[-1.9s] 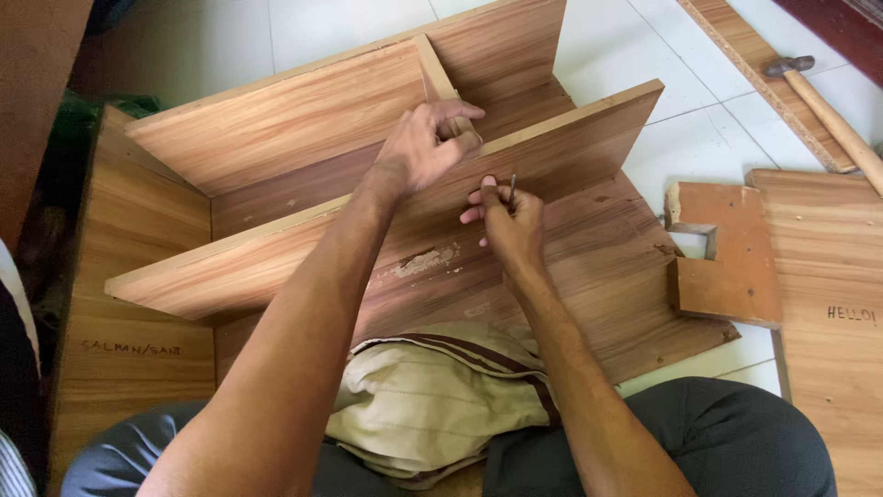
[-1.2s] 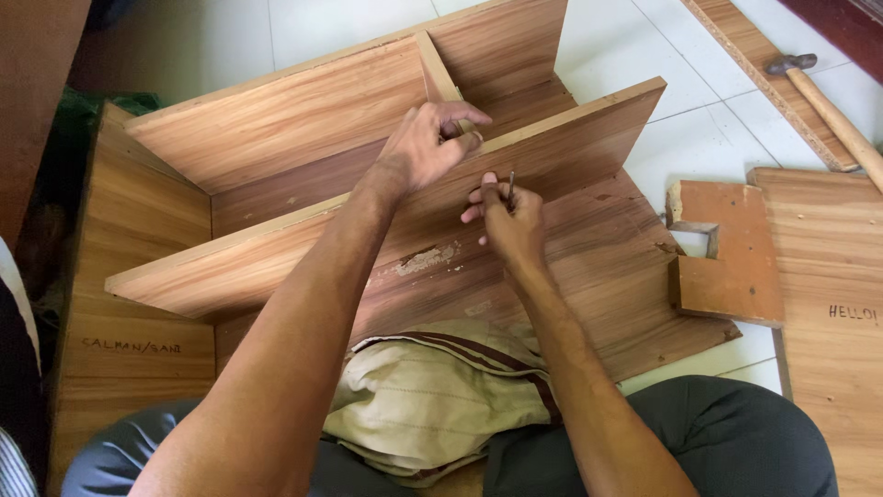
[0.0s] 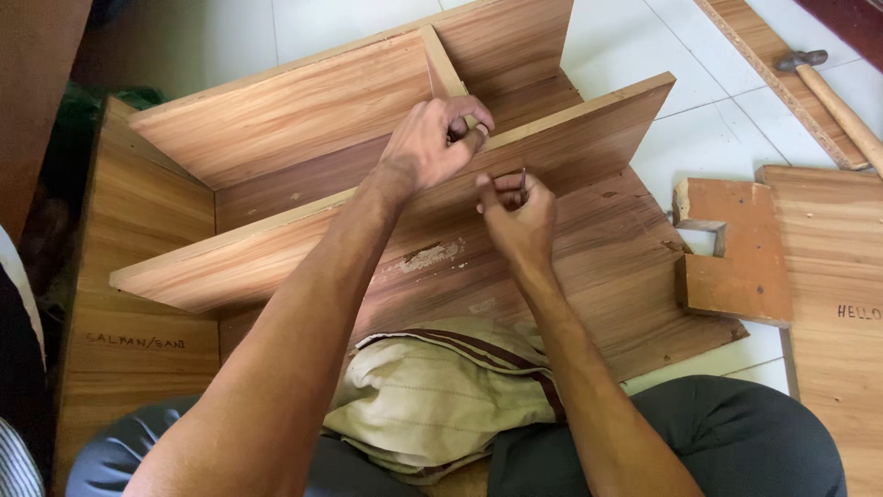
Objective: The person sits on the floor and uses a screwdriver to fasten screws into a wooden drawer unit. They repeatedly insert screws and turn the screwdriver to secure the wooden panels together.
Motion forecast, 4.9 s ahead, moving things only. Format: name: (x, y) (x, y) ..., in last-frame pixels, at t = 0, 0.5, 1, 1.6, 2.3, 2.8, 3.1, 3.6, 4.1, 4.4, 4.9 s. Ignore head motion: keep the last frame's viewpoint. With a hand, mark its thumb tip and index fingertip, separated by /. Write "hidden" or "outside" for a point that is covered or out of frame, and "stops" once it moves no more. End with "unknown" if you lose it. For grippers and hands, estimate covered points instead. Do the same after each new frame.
small screwdriver: (523, 191) (525, 186) (520, 184) (516, 184) (524, 206) (518, 208) (518, 205) (506, 214) stops
left hand: (471, 140)/(482, 129) (468, 125)/(484, 127) (465, 124)/(483, 125) (465, 122)/(486, 122) (474, 137)/(480, 126) stops
right hand: (483, 173)/(490, 187) (485, 171)/(488, 180) (487, 175)/(482, 189) (486, 174)/(479, 192) (493, 212)/(509, 216) (513, 206)/(505, 199) (515, 204)/(511, 197) (503, 218)/(496, 205) (503, 219)/(503, 206) stops

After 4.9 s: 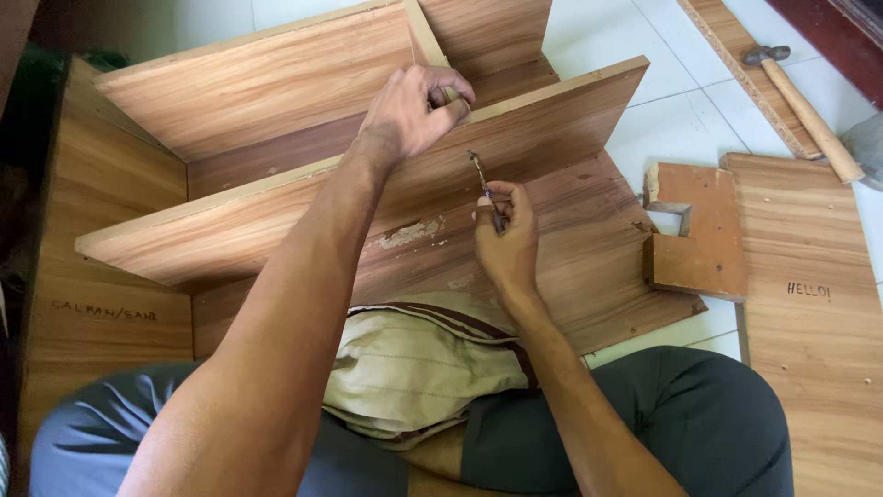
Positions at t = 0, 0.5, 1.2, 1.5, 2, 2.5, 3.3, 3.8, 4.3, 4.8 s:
small screwdriver: (488, 195) (488, 196) (489, 183) (482, 188) (484, 186) (494, 175) (489, 195) (485, 192) (490, 194) (480, 195)
left hand: (457, 111)/(464, 106) (456, 110)/(466, 101) (457, 112)/(467, 104) (448, 100)/(474, 98) (445, 100)/(471, 97) (442, 94)/(449, 49) (481, 176)/(490, 172) (475, 171)/(489, 170) (485, 183)/(490, 178) (478, 179)/(493, 171)
right hand: (482, 200)/(486, 190) (478, 202)/(484, 187) (489, 187)/(492, 194) (484, 180)/(474, 189) (486, 171)/(473, 181) (493, 169)/(483, 183) (496, 225)/(502, 225) (502, 216)/(490, 228) (503, 221)/(498, 220) (486, 212)/(482, 218)

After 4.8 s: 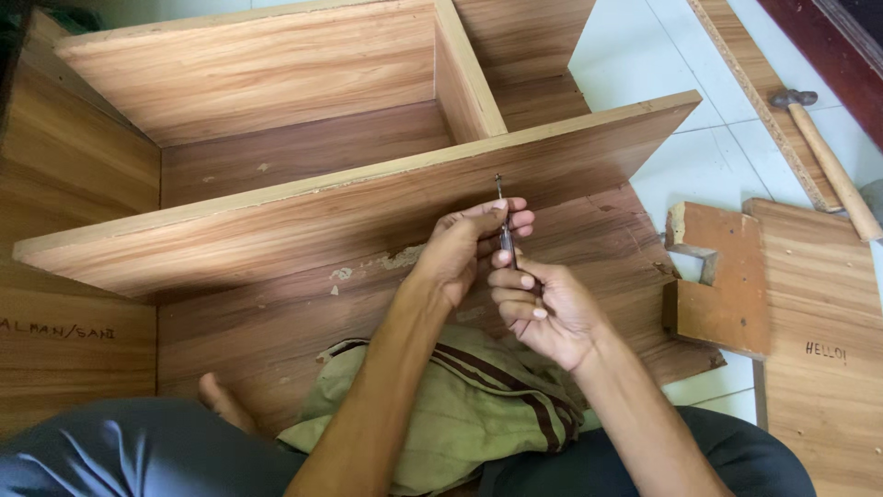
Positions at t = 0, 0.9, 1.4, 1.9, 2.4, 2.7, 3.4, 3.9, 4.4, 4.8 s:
left hand: (502, 210)/(520, 202) (517, 212)/(524, 213) (510, 210)/(519, 213) (512, 220)/(510, 221) (506, 217)/(517, 208) (513, 215)/(522, 208) (505, 228)/(515, 205) (509, 216)/(508, 218) (504, 214)/(516, 208) (506, 217)/(513, 212)
right hand: (512, 253)/(507, 259) (524, 243)/(516, 249) (523, 240)/(511, 255) (515, 249)/(509, 246) (516, 249)/(494, 259) (515, 245)/(508, 249) (519, 248)/(514, 251) (516, 234)/(509, 239) (519, 231)/(502, 247) (513, 230)/(511, 252)

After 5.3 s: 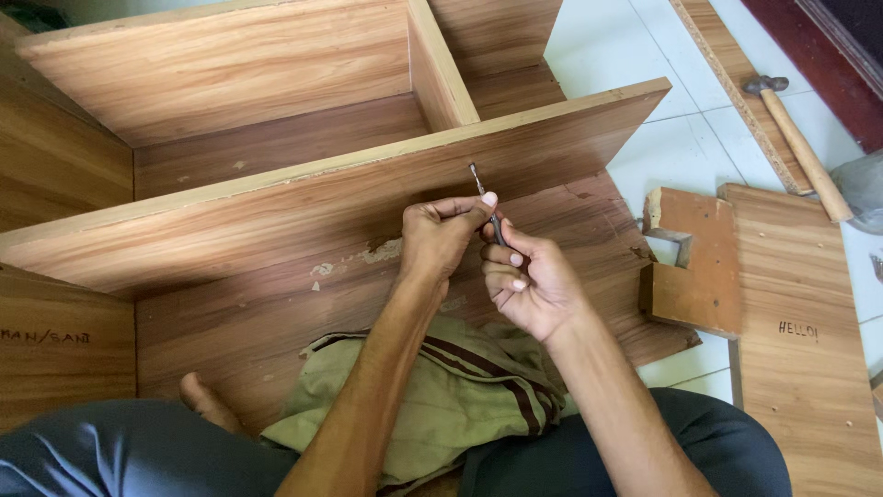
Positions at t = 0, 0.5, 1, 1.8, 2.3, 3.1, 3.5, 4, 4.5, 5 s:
small screwdriver: (493, 215) (488, 209) (508, 254) (602, 355) (570, 349) (550, 349) (556, 351) (675, 313) outside outside
dark metal screw: (472, 166) (476, 165) (480, 188) stops
left hand: (491, 200)/(493, 207) (486, 199)/(491, 199) (505, 237)/(503, 217) (210, 251)/(153, 227) (226, 250)/(168, 225) (260, 257)/(180, 207) (297, 263)/(220, 206) (463, 418)/(472, 364) (445, 384)/(435, 344) (407, 350)/(391, 334)
right hand: (502, 219)/(492, 229) (493, 225)/(478, 240) (499, 264)/(481, 252) (570, 363)/(576, 352) (543, 361)/(551, 355) (531, 356)/(550, 369) (533, 360)/(554, 369) (648, 314)/(634, 305) outside outside

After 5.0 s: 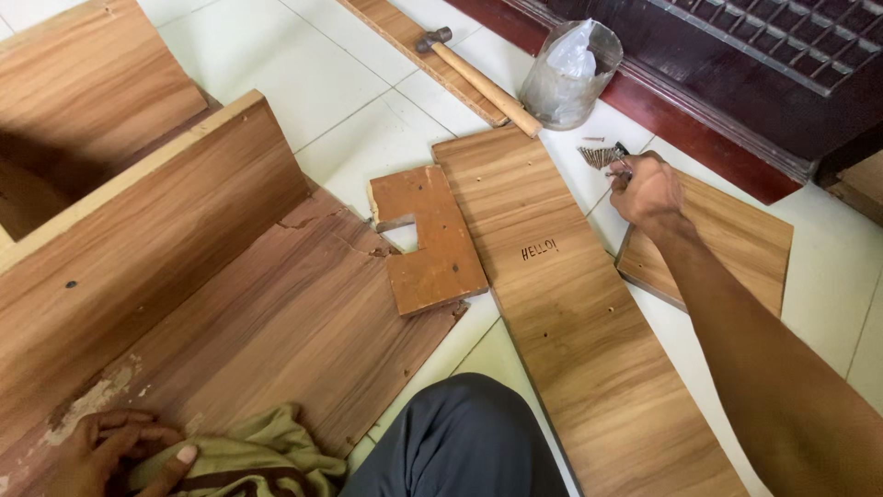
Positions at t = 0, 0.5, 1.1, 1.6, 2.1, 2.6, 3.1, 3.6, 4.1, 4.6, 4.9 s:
small screwdriver: (620, 170) (593, 151) hidden hidden (244, 283) (234, 286) (229, 291) (213, 297) (225, 286) (222, 327) (223, 311)
left hand: (194, 447)/(173, 441) (175, 455)/(146, 447) (188, 433)/(175, 420) (179, 424)/(171, 419) (201, 315)/(212, 297) (175, 299)/(185, 286) (169, 295)/(179, 287) (175, 303)/(188, 292) (181, 296)/(188, 287) (185, 284)/(193, 285) (190, 298)/(203, 290)
right hand: (618, 190)/(613, 172) (583, 163)/(582, 152) (575, 151)/(577, 149) (530, 153)/(528, 147) (182, 294)/(187, 286) (184, 303)/(185, 296) (188, 313)/(180, 297) (167, 295)/(167, 297) (190, 305)/(212, 294) (209, 337)/(215, 316) (225, 325)/(236, 309)

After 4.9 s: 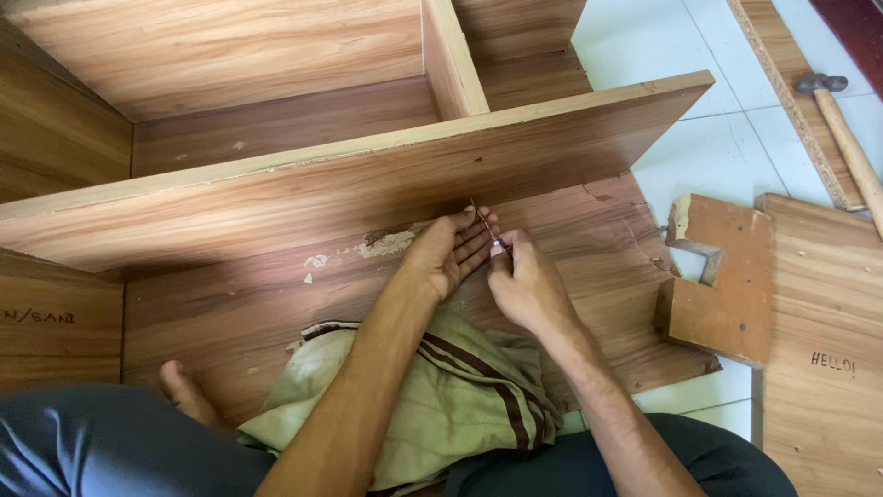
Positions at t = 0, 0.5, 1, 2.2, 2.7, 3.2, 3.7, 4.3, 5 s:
small screwdriver: (497, 242) (491, 249) (483, 241) (487, 246) (487, 243) (479, 248) (461, 245) (487, 251) (491, 253)
left hand: (473, 213)/(483, 212) (469, 214)/(482, 211) (475, 234)/(493, 231) (487, 224)/(489, 245) (487, 249)/(487, 241) (486, 244)/(495, 242) (485, 234)/(483, 242) (483, 260)/(491, 246) (481, 252)/(496, 246)
right hand: (497, 256)/(503, 245) (481, 261)/(487, 246) (493, 245)/(478, 264) (497, 257)/(483, 271) (495, 263)/(497, 269) (488, 264)/(475, 271) (461, 293)/(460, 279) (497, 273)/(491, 276) (499, 272)/(491, 274)

